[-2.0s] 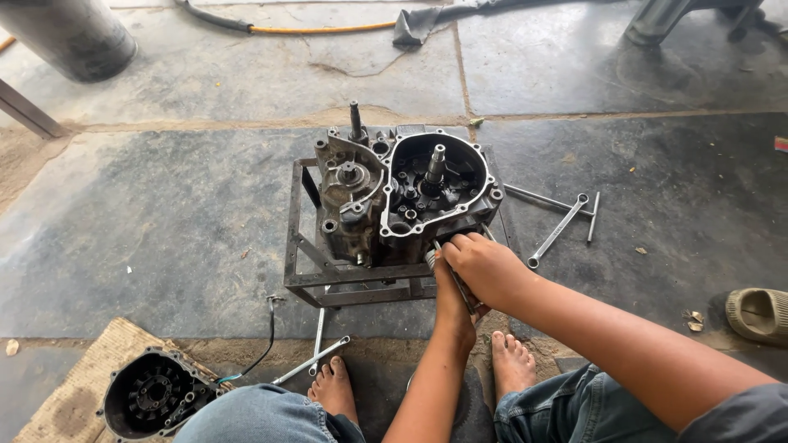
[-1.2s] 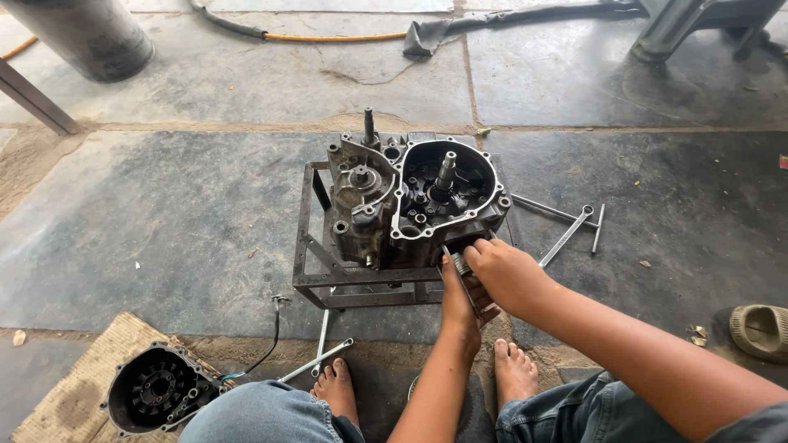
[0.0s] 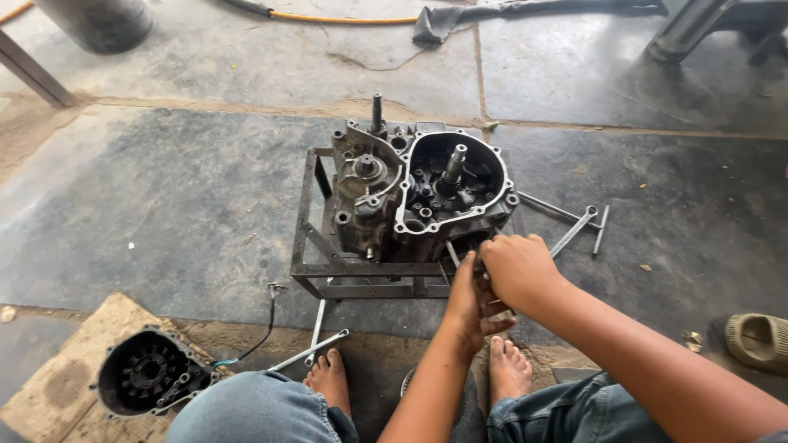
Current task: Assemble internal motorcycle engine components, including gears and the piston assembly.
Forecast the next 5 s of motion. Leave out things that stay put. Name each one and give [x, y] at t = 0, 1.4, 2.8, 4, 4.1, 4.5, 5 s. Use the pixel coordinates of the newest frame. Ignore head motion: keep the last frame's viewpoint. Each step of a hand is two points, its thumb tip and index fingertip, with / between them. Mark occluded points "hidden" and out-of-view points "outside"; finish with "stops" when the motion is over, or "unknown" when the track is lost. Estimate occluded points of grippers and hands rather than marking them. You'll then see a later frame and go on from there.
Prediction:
left hand: [467, 253]/[504, 276] [474, 256]/[497, 269] [477, 267]/[498, 268] [481, 262]/[502, 267] stops
right hand: [495, 272]/[494, 260] [490, 264]/[495, 253] [484, 268]/[479, 251] [485, 264]/[487, 249] [489, 264]/[489, 252] stops

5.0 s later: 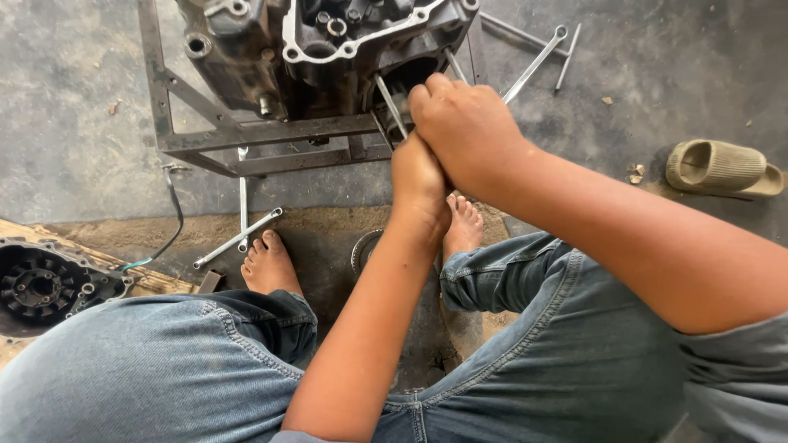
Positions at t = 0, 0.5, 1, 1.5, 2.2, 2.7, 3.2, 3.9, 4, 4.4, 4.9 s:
grooved metal piston: [396, 117] [398, 119] [396, 117] [397, 135] [395, 126] [392, 126] [394, 131] [389, 123] [393, 129] [398, 123] [400, 122]
left hand: [422, 120]/[450, 124] [421, 117]/[451, 123] [413, 113]/[441, 121] [415, 124]/[442, 135] [403, 123]/[429, 128] [407, 124]/[430, 130] [410, 127]/[432, 124] [416, 125]/[431, 125] [420, 124]/[434, 123] [414, 127]/[432, 125] [426, 123]/[443, 126]
right hand: [432, 131]/[427, 110] [432, 129]/[424, 105] [421, 120]/[419, 92] [416, 133]/[426, 120] [413, 132]/[414, 114] [415, 128]/[412, 105] [419, 133]/[417, 117] [421, 134]/[412, 115] [425, 139]/[416, 119] [421, 131]/[415, 107] [430, 132]/[424, 111]

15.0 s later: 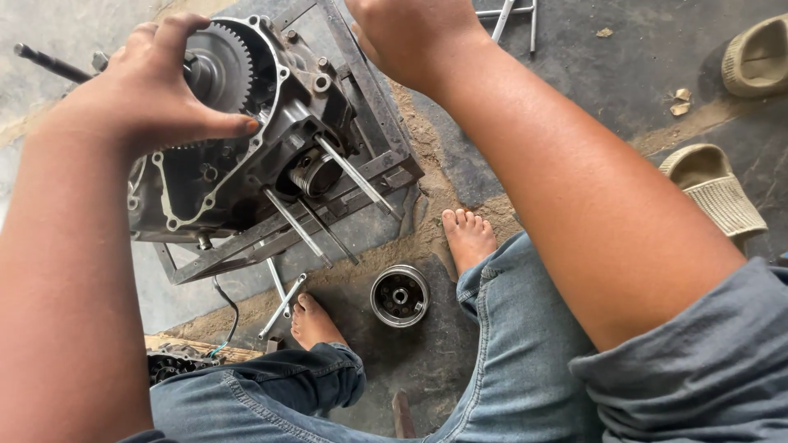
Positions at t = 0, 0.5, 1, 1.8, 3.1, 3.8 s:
large toothed steel gear: [209, 74] [204, 70] [212, 66] [231, 67] [238, 83] [239, 85]
left hand: [246, 138]/[198, 17] [245, 137]/[199, 21] [255, 130]/[201, 9] [268, 134]/outside [244, 134]/[172, 64] [249, 137]/[188, 81]
right hand: [359, 24]/[365, 5] [367, 30]/[382, 20] outside [250, 105]/[220, 40] [238, 102]/[260, 53] [239, 105]/[255, 45]

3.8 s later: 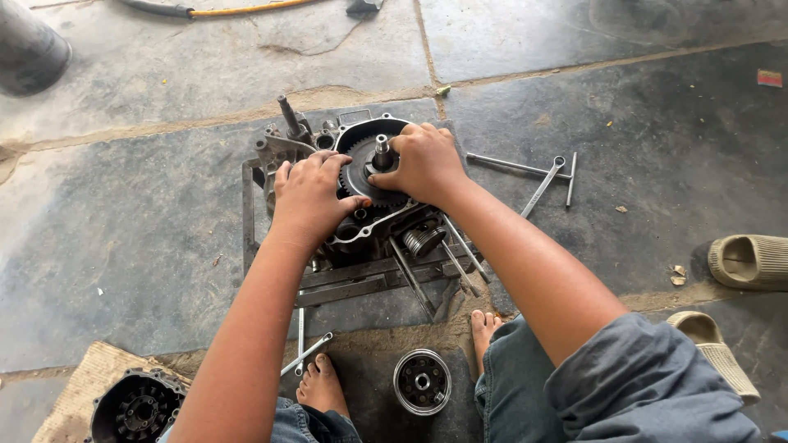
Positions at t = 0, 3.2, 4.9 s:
left hand: [368, 204]/[344, 158] [328, 168]/[322, 163] [318, 154]/[301, 159]

